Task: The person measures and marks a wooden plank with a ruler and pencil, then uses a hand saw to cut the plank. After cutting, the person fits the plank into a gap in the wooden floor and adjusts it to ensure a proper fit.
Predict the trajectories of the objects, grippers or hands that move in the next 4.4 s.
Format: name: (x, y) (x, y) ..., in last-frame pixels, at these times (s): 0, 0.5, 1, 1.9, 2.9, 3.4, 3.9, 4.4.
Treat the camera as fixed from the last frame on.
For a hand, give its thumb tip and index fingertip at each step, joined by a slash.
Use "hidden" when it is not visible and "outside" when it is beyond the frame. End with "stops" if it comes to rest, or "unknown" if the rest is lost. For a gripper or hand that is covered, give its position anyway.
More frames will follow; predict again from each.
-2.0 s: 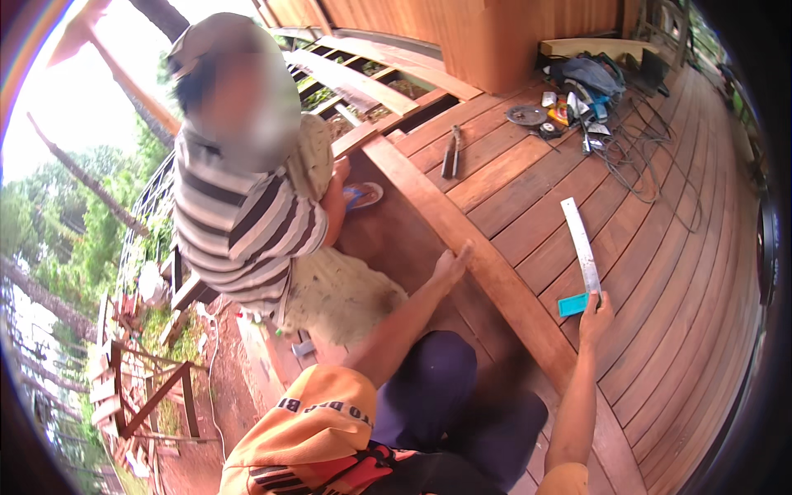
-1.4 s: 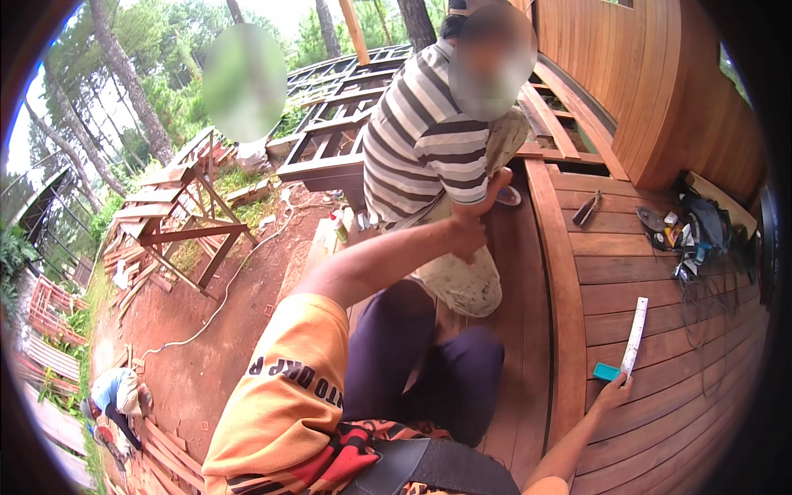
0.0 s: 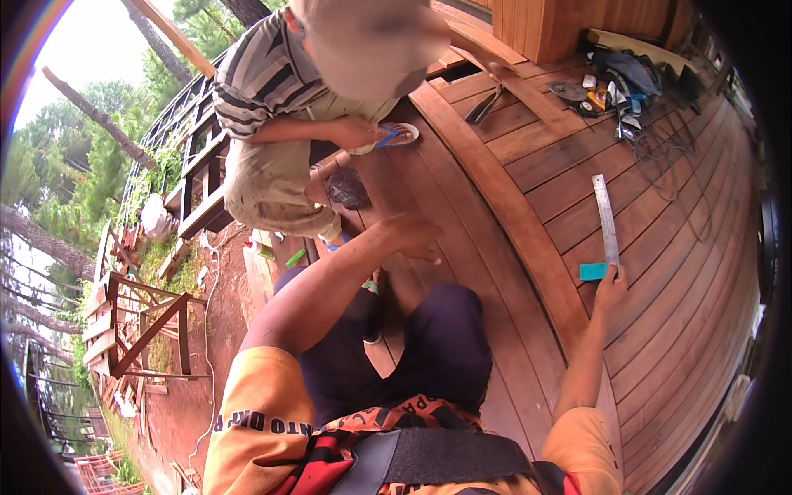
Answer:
metal try square with teal handle: (608, 233) (613, 232) (610, 233) (626, 266) (590, 118) (367, 88) (384, 88) (391, 90)
left hand: (434, 263)/(440, 235) (444, 270)/(451, 238) (447, 264)/(450, 231) (436, 207)/(427, 205) (384, 117)/(394, 121) (337, 72)/(340, 72) (372, 67)/(373, 68) (378, 72)/(381, 74)
right hand: (616, 262)/(618, 265) (619, 261)/(620, 264) (620, 260)/(616, 265) (630, 306)/(632, 309) (547, 152)/(558, 149) (364, 94)/(365, 95) (406, 103)/(398, 106) (405, 106)/(402, 108)

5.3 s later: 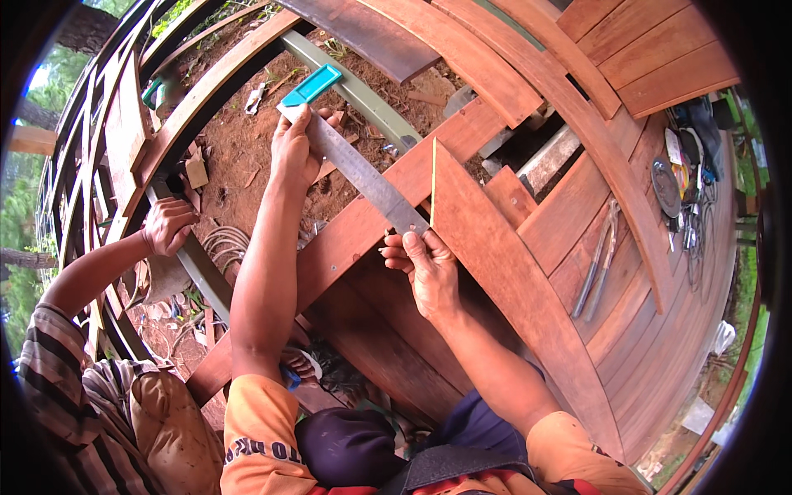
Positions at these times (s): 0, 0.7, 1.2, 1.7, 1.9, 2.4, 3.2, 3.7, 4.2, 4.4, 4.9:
left hand: (302, 107)/(304, 104) (315, 108)/(312, 107) (319, 115)/(318, 113) (316, 114)/(314, 114) (316, 113)/(314, 113) (321, 117)/(318, 115) (315, 114)/(313, 113) stops
right hand: (409, 235)/(395, 233) (412, 237)/(402, 238) (415, 251)/(403, 250) (413, 245)/(402, 249) (412, 246)/(403, 249) (411, 243)/(400, 247) (408, 233)/(391, 236) stops

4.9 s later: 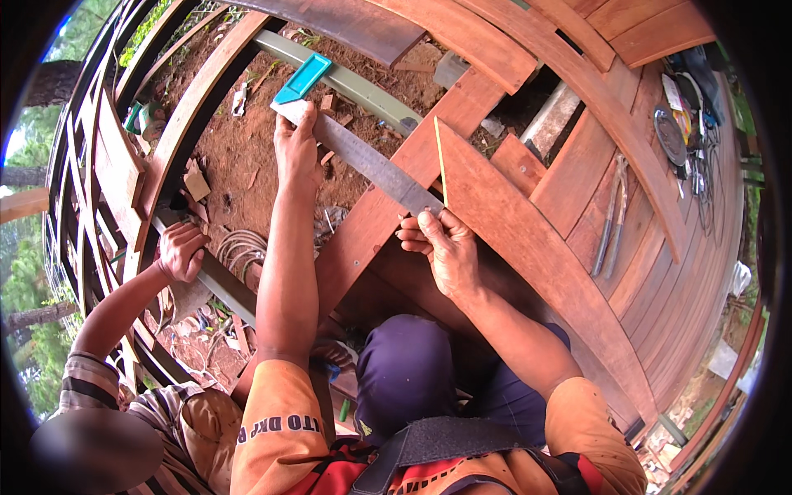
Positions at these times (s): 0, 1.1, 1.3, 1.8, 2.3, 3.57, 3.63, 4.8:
metal try square with teal handle: (346, 146) (350, 148) (348, 147) (345, 155) (340, 156) hidden hidden (687, 383)
left hand: (310, 105)/(308, 103) (310, 103)/(307, 102) (310, 106)/(307, 104) (305, 113)/(305, 111) (302, 118)/(302, 118) (661, 219)/(645, 198) (671, 229)/(655, 204) (690, 377)/(693, 364)
right hand: (426, 215)/(413, 218) (426, 217)/(416, 222) (426, 220)/(416, 222) (423, 226)/(413, 231) (419, 229)/(408, 233) (573, 392)/(592, 386) (563, 400)/(592, 385) (576, 444)/(581, 438)

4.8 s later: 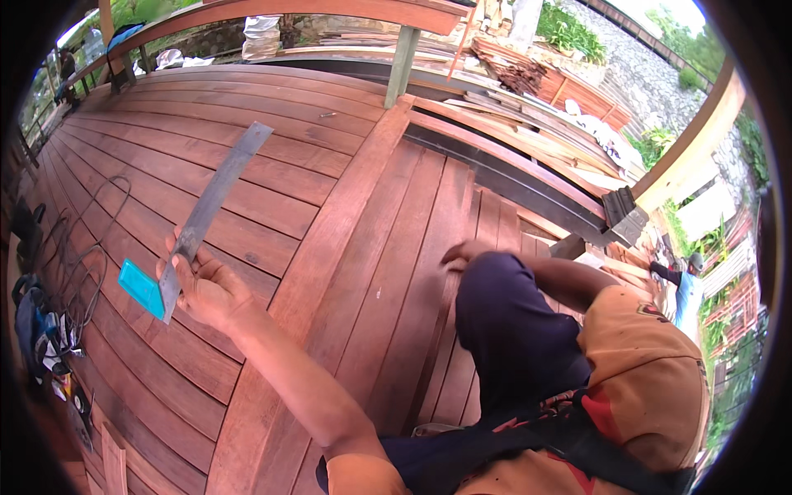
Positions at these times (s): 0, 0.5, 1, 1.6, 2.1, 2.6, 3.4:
metal try square with teal handle: (200, 220) (232, 203) (326, 199) (362, 156) (421, 159) (427, 158) (398, 162)
small dark pencil-like marking tool: (327, 115) (327, 115) (389, 108) (442, 106) (443, 115) (434, 127) (419, 148)
left hand: (168, 260)/(161, 258) (204, 226)/(183, 231) (332, 219)/(299, 235) (365, 159)/(339, 171) (415, 185)/(395, 191) (432, 181)/(422, 181) (404, 186)/(387, 158)
right hand: (446, 272)/(436, 265) (364, 131)/(353, 121) (307, 122)/(302, 123) (433, 117)/(431, 115) (433, 123)/(426, 123) (429, 139)/(426, 152) (402, 151)/(403, 163)

